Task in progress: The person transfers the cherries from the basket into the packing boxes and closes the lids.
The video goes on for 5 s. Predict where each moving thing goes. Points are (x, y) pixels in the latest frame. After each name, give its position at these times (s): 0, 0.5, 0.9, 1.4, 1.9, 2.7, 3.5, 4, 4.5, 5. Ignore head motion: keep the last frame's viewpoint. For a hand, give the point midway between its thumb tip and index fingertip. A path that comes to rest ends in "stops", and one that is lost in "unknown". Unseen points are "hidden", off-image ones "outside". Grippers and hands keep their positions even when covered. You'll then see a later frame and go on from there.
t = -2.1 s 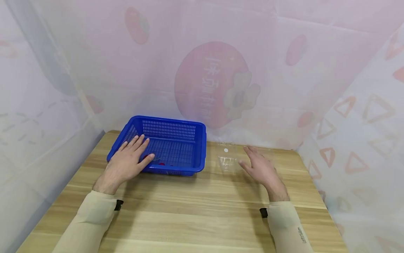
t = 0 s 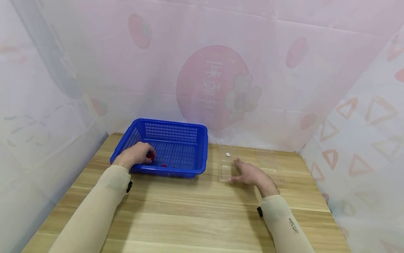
red cherry: (151, 157) (159, 152) (170, 150) (183, 152) (196, 152) (215, 160) (226, 168) (227, 172) (227, 174) (228, 167)
left hand: (148, 160) (157, 154) (169, 151) (182, 153) (194, 153) (213, 160) (222, 169) (220, 174) (220, 176) (223, 171)

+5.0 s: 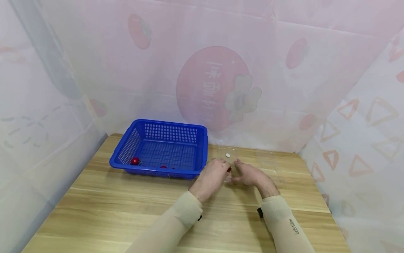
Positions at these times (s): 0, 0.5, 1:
left hand: (223, 171) (212, 160) (194, 150)

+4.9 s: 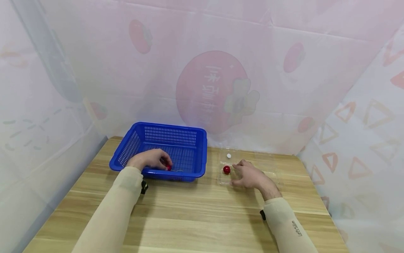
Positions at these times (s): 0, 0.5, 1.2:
red cherry: (169, 167) (169, 166) (175, 159)
left hand: (164, 168) (166, 166) (172, 160)

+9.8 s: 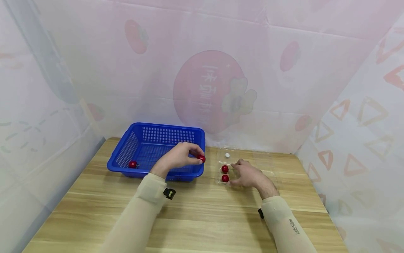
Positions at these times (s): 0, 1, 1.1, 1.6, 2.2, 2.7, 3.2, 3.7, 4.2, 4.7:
red cherry: (201, 159) (222, 167) (222, 167) (222, 173) (220, 178) stops
left hand: (198, 160) (219, 168) (220, 169) (220, 174) (219, 173) (217, 176) (217, 174) (216, 168) (207, 161) (194, 159)

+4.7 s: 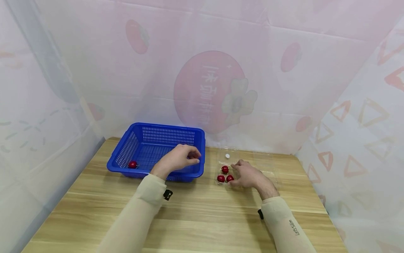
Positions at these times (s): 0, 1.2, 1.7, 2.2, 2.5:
left hand: (194, 160) (177, 172) (175, 174) (180, 166) (183, 160)

